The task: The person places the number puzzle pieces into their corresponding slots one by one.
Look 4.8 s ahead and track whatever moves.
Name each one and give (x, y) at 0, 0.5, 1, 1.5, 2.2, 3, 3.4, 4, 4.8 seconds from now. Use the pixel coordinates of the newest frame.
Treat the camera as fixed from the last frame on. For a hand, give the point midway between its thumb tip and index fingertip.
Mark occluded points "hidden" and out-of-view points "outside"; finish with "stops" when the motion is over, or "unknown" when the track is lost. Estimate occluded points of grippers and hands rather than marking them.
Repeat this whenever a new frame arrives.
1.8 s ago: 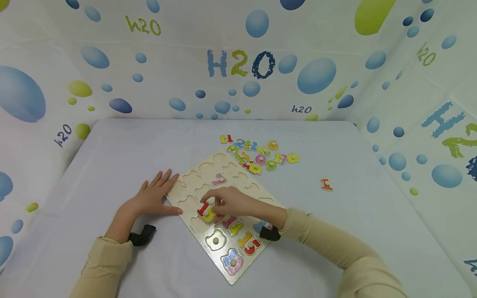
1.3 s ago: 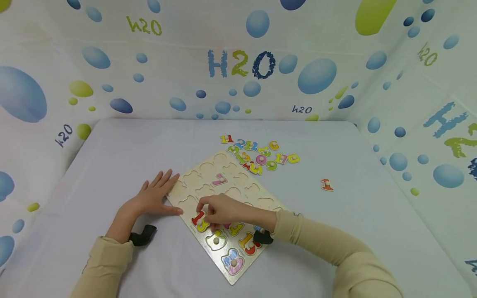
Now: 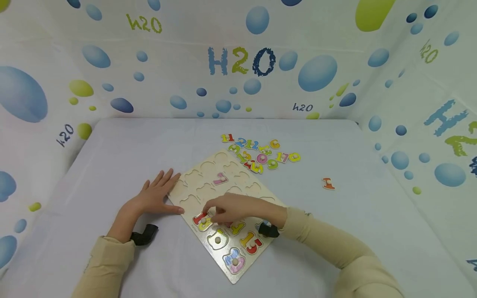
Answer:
orange number 1 piece: (328, 184) (328, 184) (328, 184) (328, 181) (294, 180) (231, 166) stops
right hand: (205, 216) (290, 178) (320, 184) (322, 186) (288, 178) (225, 164) (226, 166) (228, 161) (250, 169)

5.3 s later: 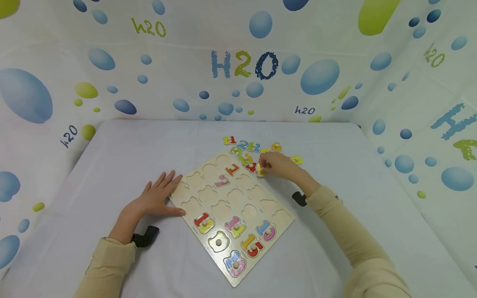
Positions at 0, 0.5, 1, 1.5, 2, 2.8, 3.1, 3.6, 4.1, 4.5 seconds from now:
yellow number 5 piece: (261, 171) (273, 188) (279, 214) (281, 217) stops
green number 9 piece: (274, 166) (274, 166) (274, 166) (274, 166) (274, 166) (274, 166) (274, 166) (275, 168) (269, 178) (252, 204)
right hand: (256, 171) (267, 183) (275, 208) (277, 213) (272, 215) (266, 160) (267, 166) (269, 169) (263, 178) (247, 201)

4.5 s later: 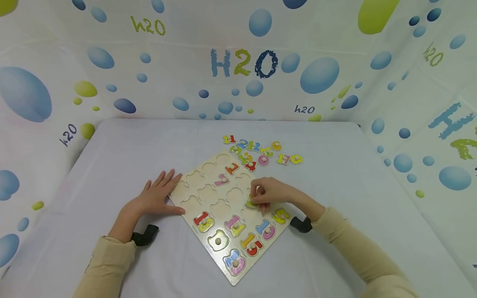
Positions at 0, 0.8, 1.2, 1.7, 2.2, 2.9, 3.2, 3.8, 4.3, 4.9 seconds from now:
yellow and pink number 17 piece: (284, 159) (284, 159) (284, 159) (284, 159) (283, 159) (263, 166) (224, 176) (185, 200) stops
right hand: (247, 200) (242, 211) (240, 210) (272, 160) (278, 159) (258, 169) (222, 180) (183, 199) stops

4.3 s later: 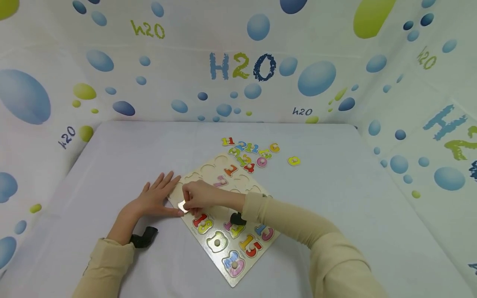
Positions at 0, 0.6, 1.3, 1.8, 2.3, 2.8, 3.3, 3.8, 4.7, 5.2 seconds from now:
right hand: (181, 205) (180, 204) (180, 204) (180, 204) (180, 205) (179, 198) (183, 207) (181, 209) (238, 155) (236, 158)

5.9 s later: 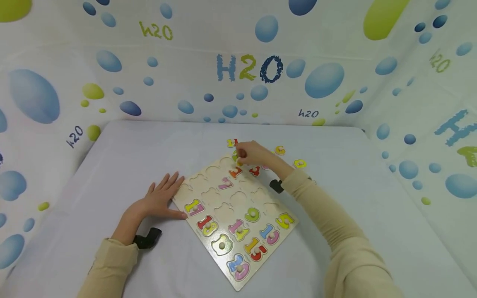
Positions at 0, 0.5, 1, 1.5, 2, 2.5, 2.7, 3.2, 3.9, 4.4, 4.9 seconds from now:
green and yellow number 16 piece: (239, 161) (185, 190) stops
pink number 0 piece: (268, 165) (268, 165) (268, 165) (268, 165) (268, 165) (268, 165) (268, 165) (268, 165) (267, 165) (247, 158) (225, 161)
right hand: (232, 160) (182, 186) (176, 191) (175, 190) (178, 190) (193, 182) (217, 170) (261, 159) (261, 164) (241, 158) (219, 159)

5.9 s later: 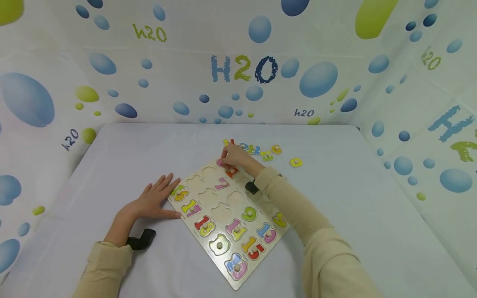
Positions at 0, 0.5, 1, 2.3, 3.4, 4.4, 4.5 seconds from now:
red number 4 piece: (251, 171) (251, 171) (251, 171) (247, 181) (253, 195) (265, 207) (266, 207)
right hand: (216, 162) (234, 156) (244, 169) (242, 180) (248, 194) (260, 208) (260, 207)

